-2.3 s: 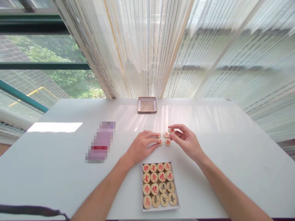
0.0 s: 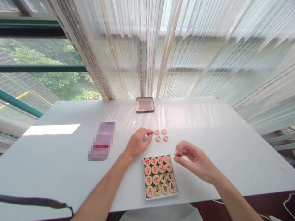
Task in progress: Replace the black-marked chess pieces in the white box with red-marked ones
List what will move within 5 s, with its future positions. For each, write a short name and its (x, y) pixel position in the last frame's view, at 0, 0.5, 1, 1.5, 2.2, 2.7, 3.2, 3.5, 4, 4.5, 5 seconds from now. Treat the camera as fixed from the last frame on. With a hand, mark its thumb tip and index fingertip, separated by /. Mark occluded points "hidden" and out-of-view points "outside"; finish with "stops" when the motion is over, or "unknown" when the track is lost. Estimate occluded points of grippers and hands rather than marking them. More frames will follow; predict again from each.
red-marked wooden chess piece: (177, 153) (171, 175) (170, 174) (169, 170) (168, 173) (163, 179) stops
left hand: (151, 135)/(154, 133) (151, 135)/(154, 133) (151, 136)/(154, 134) (151, 136)/(154, 134) (151, 136)/(154, 134) (151, 136)/(154, 134) (151, 136)/(154, 135) (151, 136)/(154, 135) (151, 136)/(154, 134) (155, 138)/(157, 135) (157, 142)/(159, 141)
right hand: (176, 156)/(178, 156) (171, 176)/(171, 180) (171, 178)/(168, 170) (173, 174)/(169, 172) (171, 175)/(167, 172) (165, 178)/(164, 181) (166, 177)/(165, 181) (169, 178)/(163, 171) (173, 173)/(166, 166) (173, 140)/(168, 137) (169, 133)/(164, 132)

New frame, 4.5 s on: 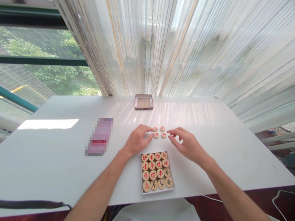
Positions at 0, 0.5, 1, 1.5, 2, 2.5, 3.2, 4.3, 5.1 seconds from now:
left hand: (153, 134)/(155, 131) (155, 139)/(157, 137) (154, 139)/(156, 132) (158, 139)/(158, 134) (156, 135)/(158, 131) (157, 136)/(158, 130) (158, 138)/(161, 132) (156, 136)/(158, 131) (157, 134)/(158, 133)
right hand: (171, 137)/(166, 134) (167, 130)/(162, 129) (163, 135)/(159, 133) (160, 135)/(160, 135) (160, 136)/(158, 133) (160, 135)/(158, 132) (160, 135)/(159, 134) (160, 136)/(158, 132) (159, 138)/(157, 135)

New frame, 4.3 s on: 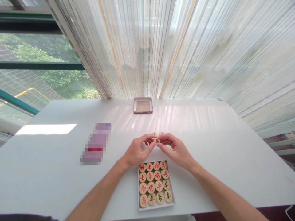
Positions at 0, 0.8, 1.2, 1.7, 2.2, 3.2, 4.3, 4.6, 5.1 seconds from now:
red-marked wooden chess piece: (157, 141) (156, 144) (156, 141) (157, 142) (158, 144) (158, 142) (166, 184) stops
left hand: (155, 144)/(158, 138) (156, 142)/(157, 140) (154, 143)/(157, 138) (157, 147)/(158, 139) (158, 148)/(160, 141) (156, 145)/(157, 141) (149, 139)/(152, 137) stops
right hand: (159, 144)/(157, 140) (158, 147)/(156, 143) (159, 145)/(157, 141) (159, 143)/(158, 141) (159, 142)/(160, 143) (161, 143)/(158, 141) (168, 183)/(167, 185) (168, 183)/(168, 188) (164, 192)/(159, 191)

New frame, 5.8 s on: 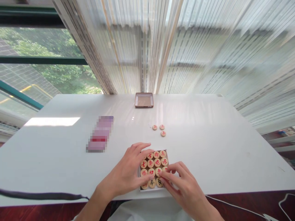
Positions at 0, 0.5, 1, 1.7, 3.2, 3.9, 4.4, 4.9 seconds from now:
red-marked wooden chess piece: (155, 128) (155, 128) (155, 128) (155, 131) (157, 132) (157, 132) (157, 131) (158, 134)
left hand: (149, 174)/(155, 153) (143, 144)/(144, 134) (158, 132)/(158, 121) (156, 133)/(159, 127) (157, 136)/(157, 130) (155, 132)/(156, 130) (156, 134)/(157, 130) (157, 137)/(159, 132)
right hand: (165, 178)/(159, 174) (171, 157)/(166, 152) (166, 123)/(163, 123) (163, 131)/(161, 125) (160, 133)/(158, 131) (159, 134)/(157, 131) (160, 132)/(159, 130) (160, 132)/(161, 133)

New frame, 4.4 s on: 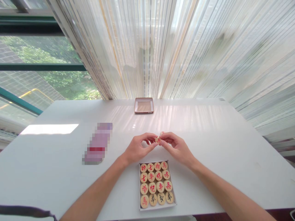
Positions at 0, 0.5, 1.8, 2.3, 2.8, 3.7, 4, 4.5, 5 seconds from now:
red-marked wooden chess piece: (158, 140) (159, 143) (156, 143) (157, 140) (159, 143) (157, 140) (157, 141) (158, 142) (168, 171)
left hand: (157, 143)/(158, 138) (158, 146)/(160, 141) (157, 141)/(157, 140) (158, 144)/(158, 138) (159, 147)/(159, 142) (157, 143)/(157, 139) (157, 143)/(156, 140) (154, 138)/(155, 139) (157, 149)/(157, 149)
right hand: (161, 142)/(160, 139) (161, 141)/(162, 143) (160, 145)/(157, 142) (161, 142)/(158, 139) (159, 143)/(161, 142) (160, 142)/(159, 139) (160, 143)/(158, 140) (162, 142)/(158, 141) (171, 171)/(169, 170)

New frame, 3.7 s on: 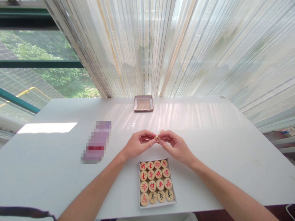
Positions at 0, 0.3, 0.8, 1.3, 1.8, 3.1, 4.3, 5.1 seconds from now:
red-marked wooden chess piece: (157, 139) (157, 139) (158, 140) (168, 169) (152, 199) stops
red-marked wooden chess piece: hidden hidden hidden (162, 139) (162, 139) (162, 139) (159, 136) (155, 137)
left hand: (157, 141)/(157, 137) (157, 141)/(156, 138) (154, 136)/(154, 137) (156, 147)/(157, 147) (159, 159)/(155, 159) (155, 141)/(155, 147) (155, 138)/(159, 135) (156, 141)/(153, 136)
right hand: (160, 141)/(158, 138) (159, 142)/(158, 138) (161, 141)/(158, 139) (171, 170)/(169, 169) (157, 198)/(152, 203) (166, 170)/(162, 170) (160, 138)/(159, 135) (158, 138)/(157, 136)

